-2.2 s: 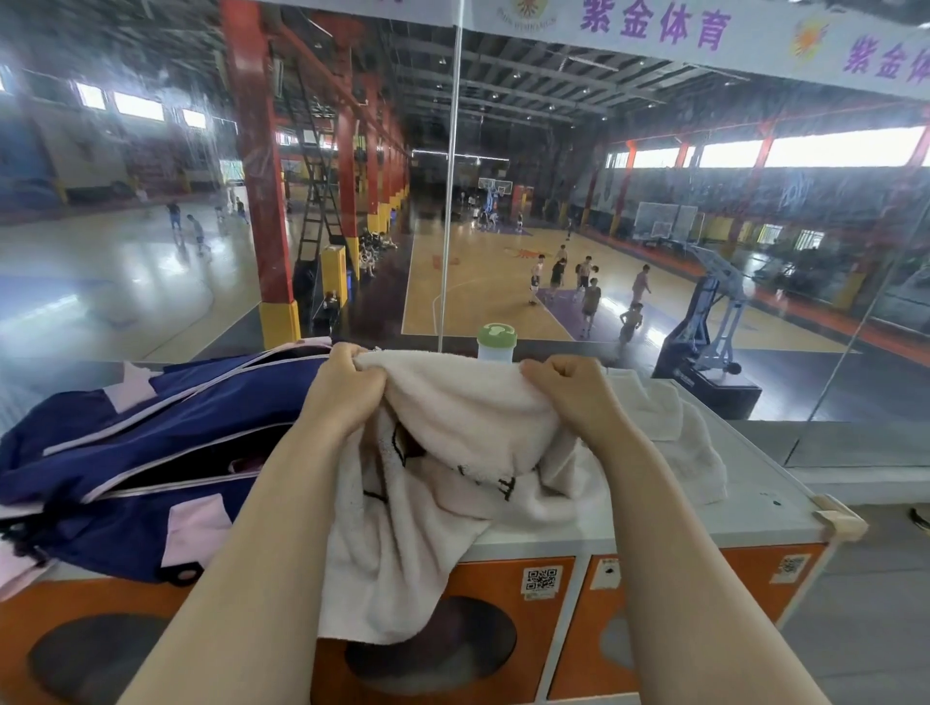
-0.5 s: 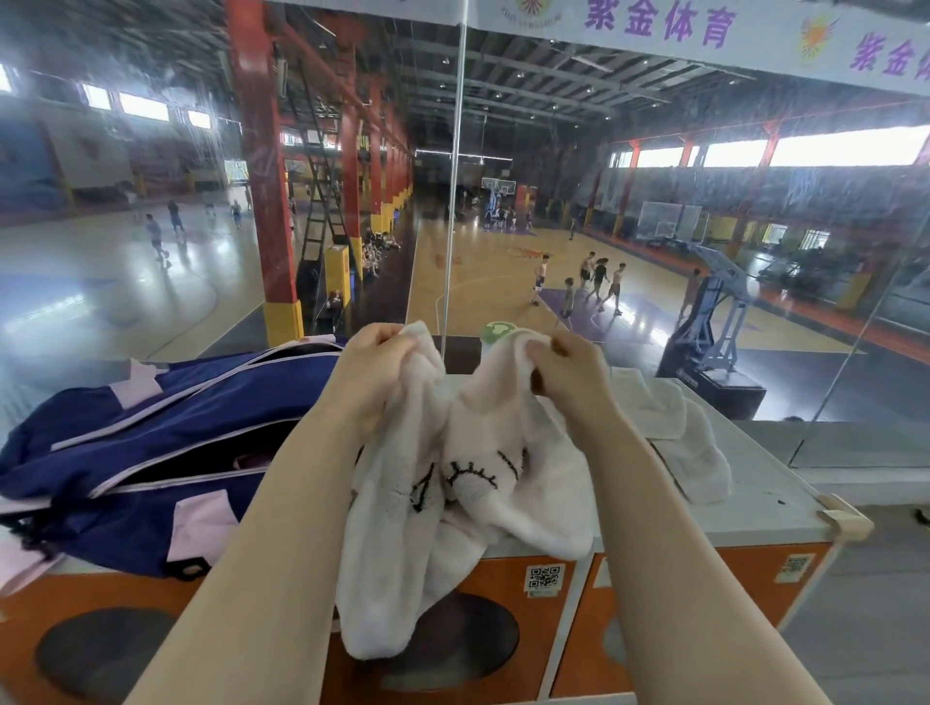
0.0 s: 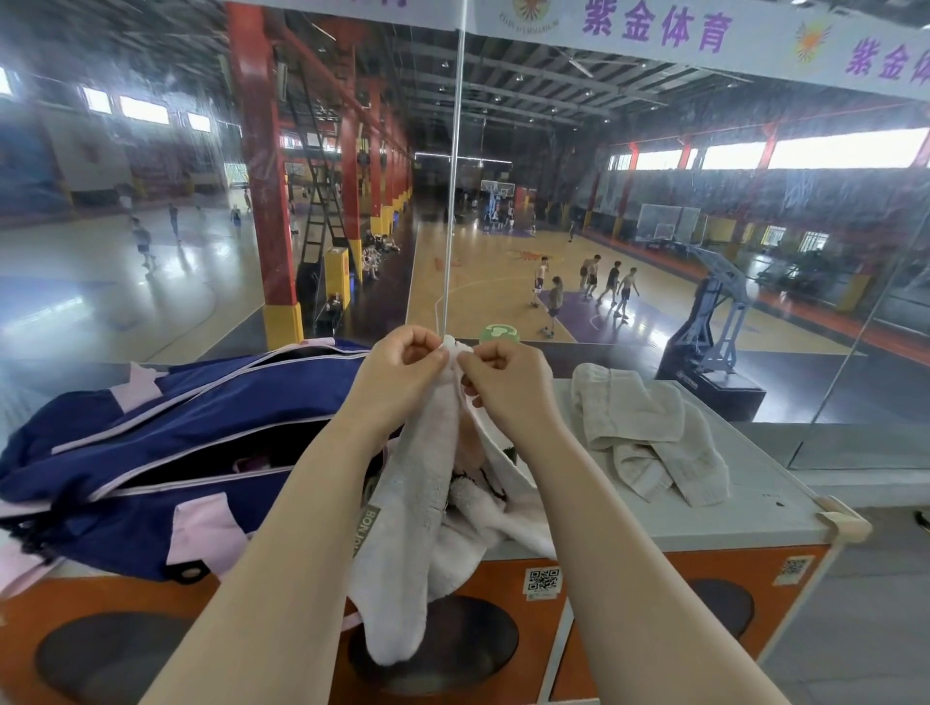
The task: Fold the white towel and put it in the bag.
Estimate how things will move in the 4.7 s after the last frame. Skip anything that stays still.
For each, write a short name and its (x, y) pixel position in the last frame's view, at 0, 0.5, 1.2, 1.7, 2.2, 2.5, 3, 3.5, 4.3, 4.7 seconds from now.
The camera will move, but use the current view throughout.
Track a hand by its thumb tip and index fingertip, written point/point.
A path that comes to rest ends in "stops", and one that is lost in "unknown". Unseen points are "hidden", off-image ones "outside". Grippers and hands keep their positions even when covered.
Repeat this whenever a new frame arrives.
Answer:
white towel with black band: (436, 501) (439, 504) (446, 495) (433, 495) (428, 494) (428, 486) (445, 489) (454, 486) (504, 453) (514, 418)
left hand: (445, 346)/(447, 346) (457, 336)/(441, 343) (414, 294)/(442, 302) (409, 308)/(447, 316) (399, 311)/(419, 310) (387, 281)/(406, 274) (324, 282)/(340, 269) (340, 274)/(352, 259) (321, 259)/(336, 247) (360, 231)/(374, 221)
right hand: (463, 355)/(461, 367) (473, 367)/(441, 355) (501, 443)/(471, 407) (470, 469)/(447, 434) (485, 469)/(486, 476) (507, 471)/(515, 477) (546, 383)/(563, 423) (604, 446)/(599, 448) (682, 325)/(654, 320) (672, 279)/(683, 301)

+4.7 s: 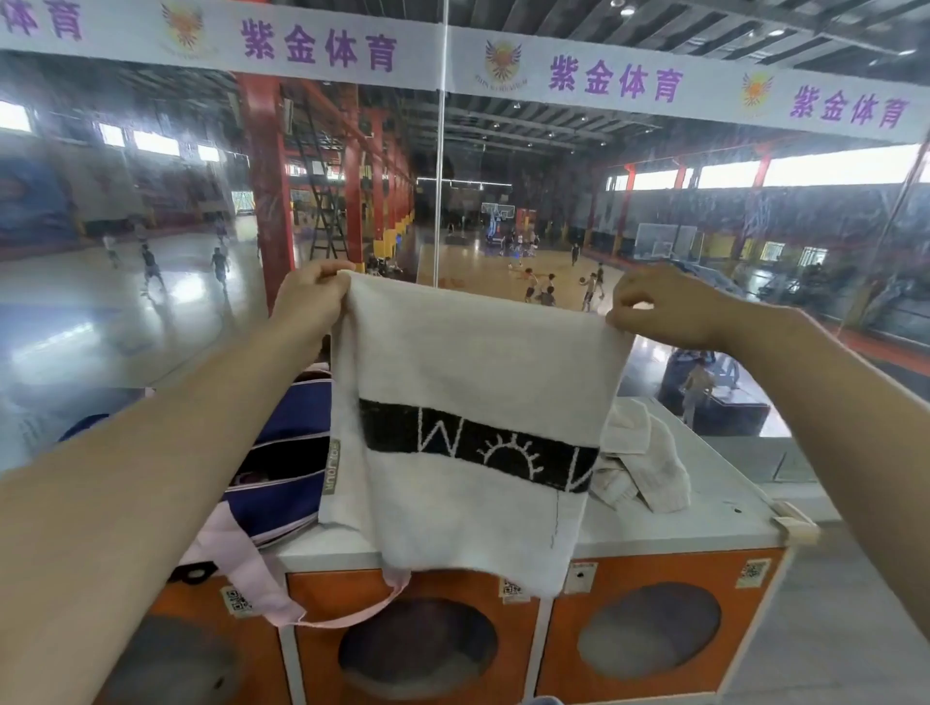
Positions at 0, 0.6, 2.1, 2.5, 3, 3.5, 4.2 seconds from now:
white towel with black band: (477, 432) (528, 337) (522, 365) (504, 445) (507, 460) (505, 502) (511, 507)
left hand: (344, 273)/(356, 264) (387, 224)/(400, 217) (361, 214)/(372, 221) (395, 313)/(399, 318) (401, 364)/(409, 365) (389, 500)/(405, 489) (407, 514)/(408, 520)
right hand: (606, 310)/(618, 328) (657, 235)/(659, 257) (679, 183)/(666, 200) (621, 321)/(628, 339) (610, 377)/(610, 392) (616, 519)/(610, 515) (626, 534)/(624, 530)

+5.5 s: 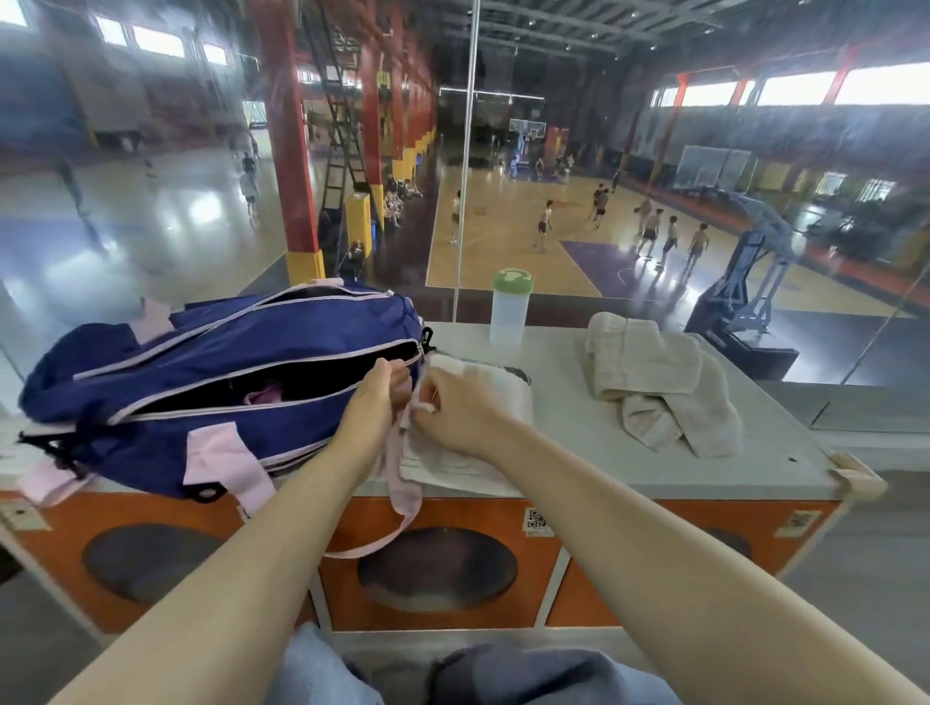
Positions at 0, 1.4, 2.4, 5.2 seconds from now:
white towel with black band: (472, 424) (480, 425) (367, 414) hidden
blue duffel bag with pink straps: (225, 390) (225, 390) (222, 387) (256, 365)
left hand: (385, 359)/(413, 358) (408, 444)/(439, 394) (161, 384)/(177, 353) (127, 270)/(160, 262)
right hand: (426, 398)/(431, 396) (499, 398)/(508, 390) (362, 369)/(350, 375) unknown

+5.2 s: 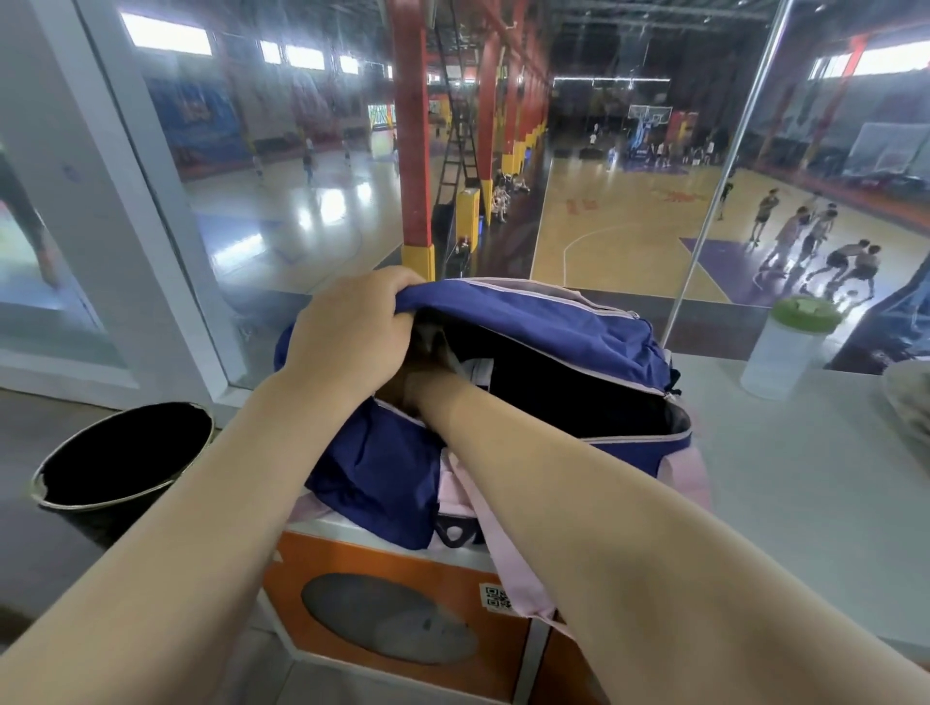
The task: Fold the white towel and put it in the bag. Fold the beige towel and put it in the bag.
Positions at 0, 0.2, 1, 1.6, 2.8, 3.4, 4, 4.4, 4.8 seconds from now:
beige towel: (910, 395) (910, 395) (910, 395) (910, 395) (735, 430) (706, 446) (689, 454) (676, 472) (670, 466)
blue duffel bag with pink straps: (480, 400) (476, 402) (451, 421) stops
left hand: (400, 297)/(428, 285) (410, 307)/(435, 280) (720, 414)/(707, 382) (851, 488)/(836, 473) outside/(903, 413) (841, 463)/(836, 464) (831, 395)/(758, 403) (732, 442)/(740, 458) (673, 428)/(672, 433)

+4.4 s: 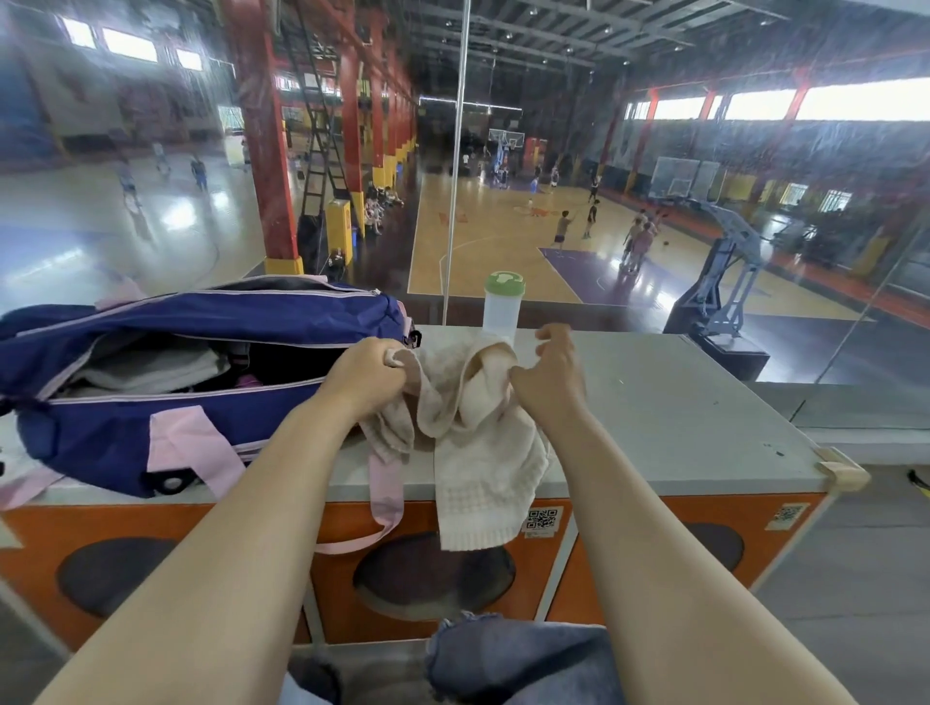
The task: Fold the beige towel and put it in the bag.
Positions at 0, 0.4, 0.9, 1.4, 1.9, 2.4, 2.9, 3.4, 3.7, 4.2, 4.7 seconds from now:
beige towel: (472, 429) (466, 425) (462, 419) (451, 393) (460, 401) (460, 406) (451, 399) (434, 390) (445, 392) (487, 335) (546, 290)
left hand: (399, 365)/(406, 376) (366, 362)/(372, 368) (383, 363)/(382, 367) (418, 317)/(434, 334) (409, 312)/(460, 333) (448, 332)/(471, 336) (408, 303)/(421, 331) (336, 287)/(357, 325) (341, 294)/(363, 321) (355, 187)/(378, 215) (356, 66)/(380, 97)
right hand: (517, 369)/(536, 330) (463, 455)/(427, 471) (456, 485)/(446, 468) (467, 363)/(486, 386) (445, 340)/(443, 355) (448, 332)/(436, 349) (462, 359)/(483, 386) (525, 417)/(520, 395) (583, 380)/(573, 369) (689, 261)/(664, 253) (770, 122)/(750, 136)

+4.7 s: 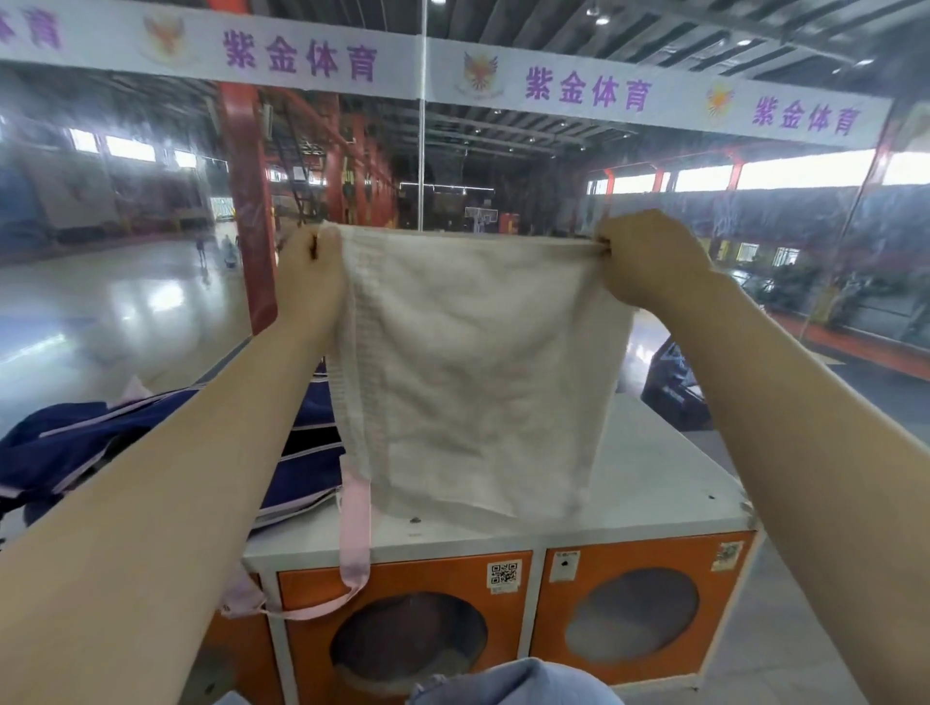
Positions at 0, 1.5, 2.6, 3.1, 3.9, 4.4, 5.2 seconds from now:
beige towel: (472, 375) (509, 427) (497, 516) (508, 515) (509, 511) (448, 498) (432, 509)
left hand: (327, 226)/(345, 242) (388, 372)/(390, 390) (396, 459)/(390, 466) (485, 502)/(483, 484) (483, 514)/(478, 478) (388, 427)/(407, 435) (388, 453)/(393, 445)
right hand: (621, 249)/(609, 259) (627, 400)/(622, 405) (579, 466)/(566, 467) (584, 467)/(584, 443) (600, 493)/(610, 498) (458, 404)/(463, 404) (391, 473)/(382, 472)

